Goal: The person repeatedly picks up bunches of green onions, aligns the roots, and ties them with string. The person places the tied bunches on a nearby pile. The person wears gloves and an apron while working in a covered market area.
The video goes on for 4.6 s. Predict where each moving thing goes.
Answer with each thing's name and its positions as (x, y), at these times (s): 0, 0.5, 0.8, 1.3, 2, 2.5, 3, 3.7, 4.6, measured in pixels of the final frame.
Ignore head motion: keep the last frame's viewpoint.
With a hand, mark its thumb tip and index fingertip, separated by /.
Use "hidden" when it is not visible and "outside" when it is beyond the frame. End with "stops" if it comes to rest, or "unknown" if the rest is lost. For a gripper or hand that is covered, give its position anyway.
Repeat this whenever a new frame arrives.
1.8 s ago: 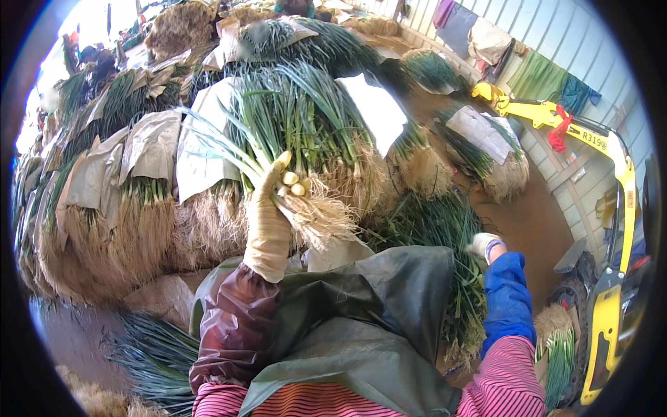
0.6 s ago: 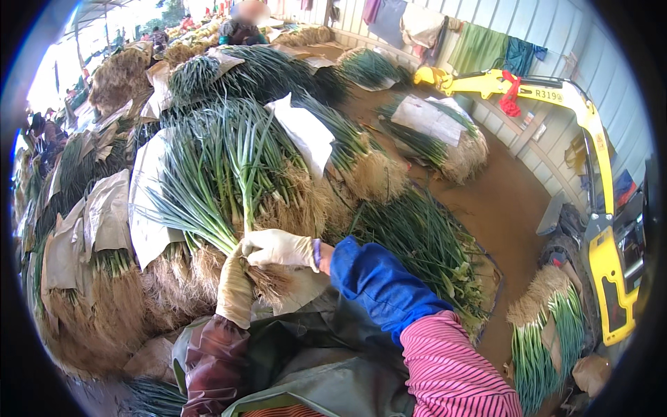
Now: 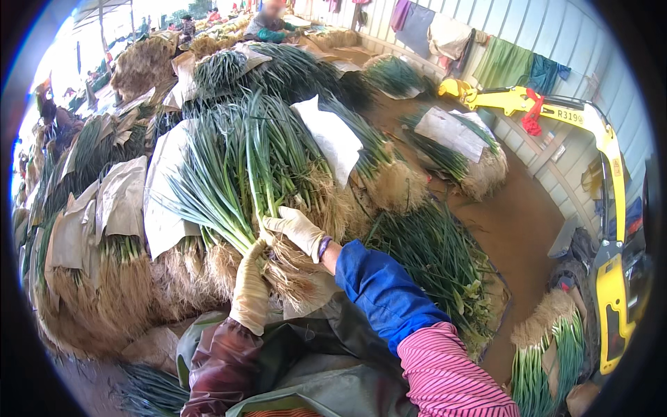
large bunch of green onions: (238, 231) (243, 232) (238, 237) (223, 228) (237, 230) (242, 235) (231, 237) (230, 247) (234, 239)
left hand: (261, 242)/(271, 240) (271, 242)/(273, 243) (262, 248)/(273, 246) (255, 240)/(270, 240) (278, 248)/(282, 253) (279, 253)/(287, 254) (268, 244)/(277, 250) (261, 259)/(268, 248) (257, 248)/(265, 251)
right hand: (265, 221)/(263, 220) (273, 217)/(282, 221) (312, 184)/(321, 186) (251, 235)/(256, 245) (265, 204)/(272, 208) (267, 194)/(274, 208) (282, 203)/(273, 207) (427, 255)/(431, 249) (273, 274)/(278, 270)

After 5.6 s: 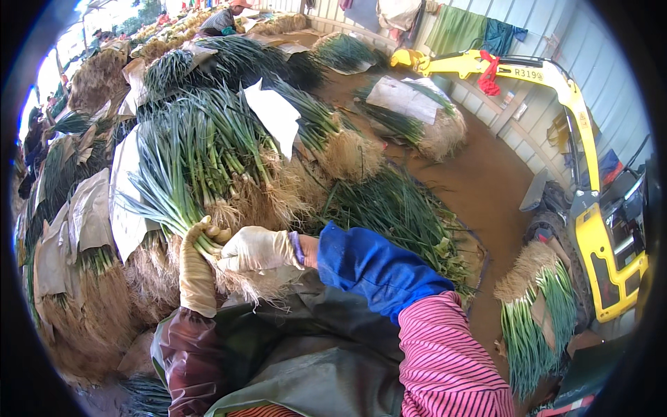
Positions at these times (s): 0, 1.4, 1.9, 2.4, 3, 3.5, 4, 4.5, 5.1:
large bunch of green onions: (185, 221) (178, 220) (191, 219) (204, 220) (188, 224) (191, 224) (198, 223) (197, 221) (189, 222)
left hand: (199, 223)/(206, 225) (194, 219)/(205, 216) (218, 229)/(228, 224) (235, 231)/(245, 235) (214, 233)/(219, 234) (211, 228)/(220, 227) (229, 235)/(245, 233) (236, 232)/(242, 235) (216, 222)/(227, 218)
right hand: (224, 265)/(233, 262) (284, 170)/(289, 171) (255, 182)/(264, 177) (239, 184)/(241, 195) (203, 195)/(202, 203) (231, 185)/(224, 199) (221, 169)/(211, 180) (214, 194)/(220, 191) (282, 182)/(285, 177)

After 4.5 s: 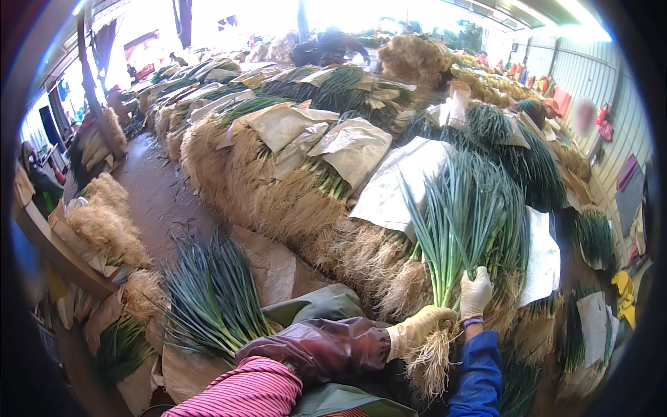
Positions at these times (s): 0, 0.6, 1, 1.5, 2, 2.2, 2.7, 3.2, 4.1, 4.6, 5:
large bunch of green onions: (446, 276) (451, 277) (453, 286) (460, 286) (450, 270) (453, 277) (448, 269) (240, 179) (227, 319) (234, 331) hidden
long green onion leaf: hidden (517, 320) (476, 314) (441, 285) outside hidden hidden hidden hidden hidden hidden
left hand: (457, 316)/(456, 321) (466, 302)/(471, 306) (461, 306)/(461, 323) (468, 320)/(471, 324) (468, 298)/(468, 304) (466, 302)/(467, 308) (463, 305)/(460, 312) (268, 209)/(277, 212) (217, 322)/(221, 321) (231, 341)/(234, 343) (262, 342)/(260, 341)
right hand: (467, 270)/(472, 274) (522, 331)/(524, 328) (494, 321)/(488, 323) (486, 334)/(474, 350) outside (521, 371)/(523, 362) (441, 348)/(435, 344) (478, 341)/(472, 342) (514, 288)/(510, 286) (531, 297)/(523, 302) (518, 298)/(510, 303)

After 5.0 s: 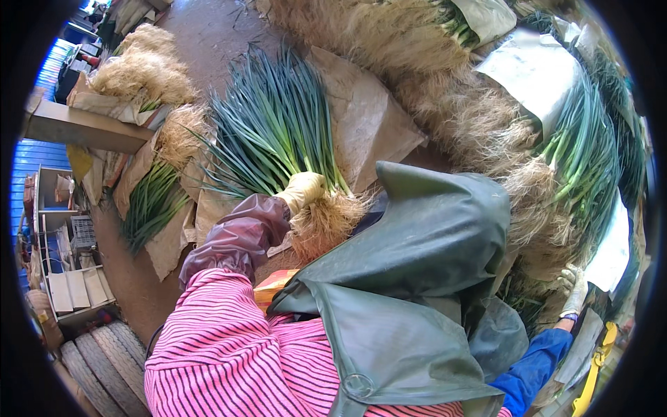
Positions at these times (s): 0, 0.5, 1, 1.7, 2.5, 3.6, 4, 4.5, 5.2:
single green onion: hidden hidden hidden hidden hidden (555, 168) (578, 190) (456, 37) (285, 156)
left hand: (322, 192)/(320, 189) (319, 192)/(319, 200) (300, 186)/(310, 192) (308, 154)/(308, 165) (271, 130)/(275, 129) (643, 196)/(637, 182) (562, 383)/(569, 370) (481, 55)/(503, 74) (295, 164)/(299, 168)
right hand: (581, 267)/(572, 265) (580, 263)/(570, 262) (578, 267)/(569, 264) (563, 274)/(556, 271) (584, 250)/(576, 243) (513, 159)/(514, 142) (604, 227)/(601, 210) (554, 210)/(541, 193) (589, 251)/(578, 237)

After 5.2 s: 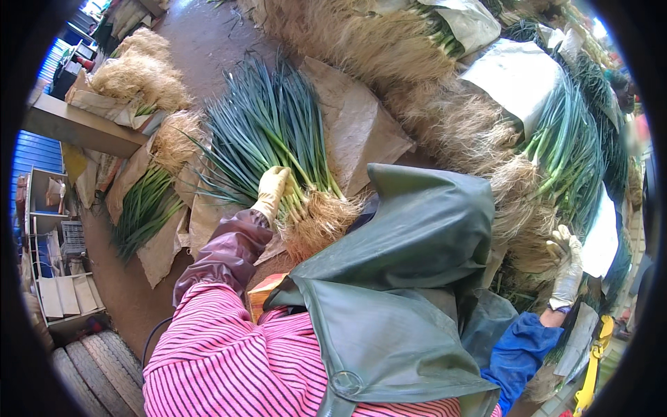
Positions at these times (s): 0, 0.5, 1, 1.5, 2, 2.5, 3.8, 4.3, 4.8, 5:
left hand: (289, 169)/(293, 173) (306, 192)/(306, 191) (318, 186)/(318, 182) (315, 205)/(312, 201) (310, 206)/(311, 200) (311, 208)/(307, 199) (294, 161)/(300, 172) (300, 207)/(296, 204) (303, 212)/(300, 211) (302, 218)/(303, 216)
right hand: (577, 237)/(565, 226) (576, 240)/(564, 230) (565, 240)/(555, 235) (547, 240)/(538, 237) (544, 243)/(535, 241) (546, 247)/(539, 246) (555, 221)/(549, 217) (550, 216)/(542, 214) (541, 219)/(533, 219) (539, 220)/(532, 221)

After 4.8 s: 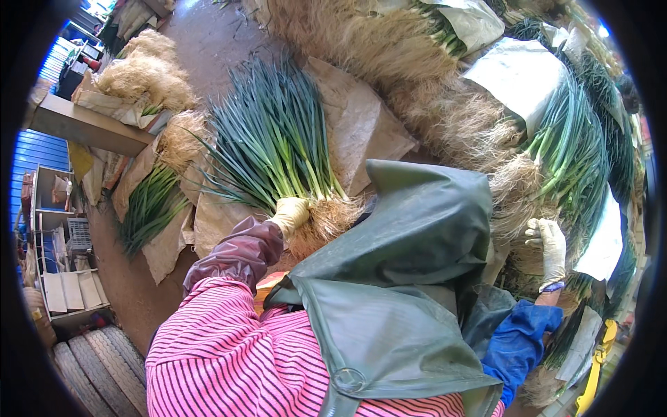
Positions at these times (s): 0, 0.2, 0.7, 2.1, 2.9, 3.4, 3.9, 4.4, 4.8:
small bunch of green onions: hidden hidden hidden (570, 186) (580, 198) (582, 183) (563, 164) (575, 172) (559, 166)
short green onion leaf: hidden hidden hidden hidden hidden hidden (575, 180) (592, 189) (604, 197)
left hand: (306, 210)/(303, 210) (305, 216)/(305, 215) (307, 198)/(307, 199) (565, 201)/(559, 203) (571, 215)/(562, 226) (570, 197)/(565, 206) (539, 160)/(543, 188) (566, 200)/(554, 206) (555, 188)/(549, 202)
right hand: (543, 221)/(536, 221) (542, 222)/(535, 222) (540, 224)/(532, 227) (544, 216)/(544, 212) (577, 196)/(572, 198) (574, 183)/(558, 182) (562, 184)/(556, 192) (562, 189)/(551, 177) (611, 227)/(602, 220)

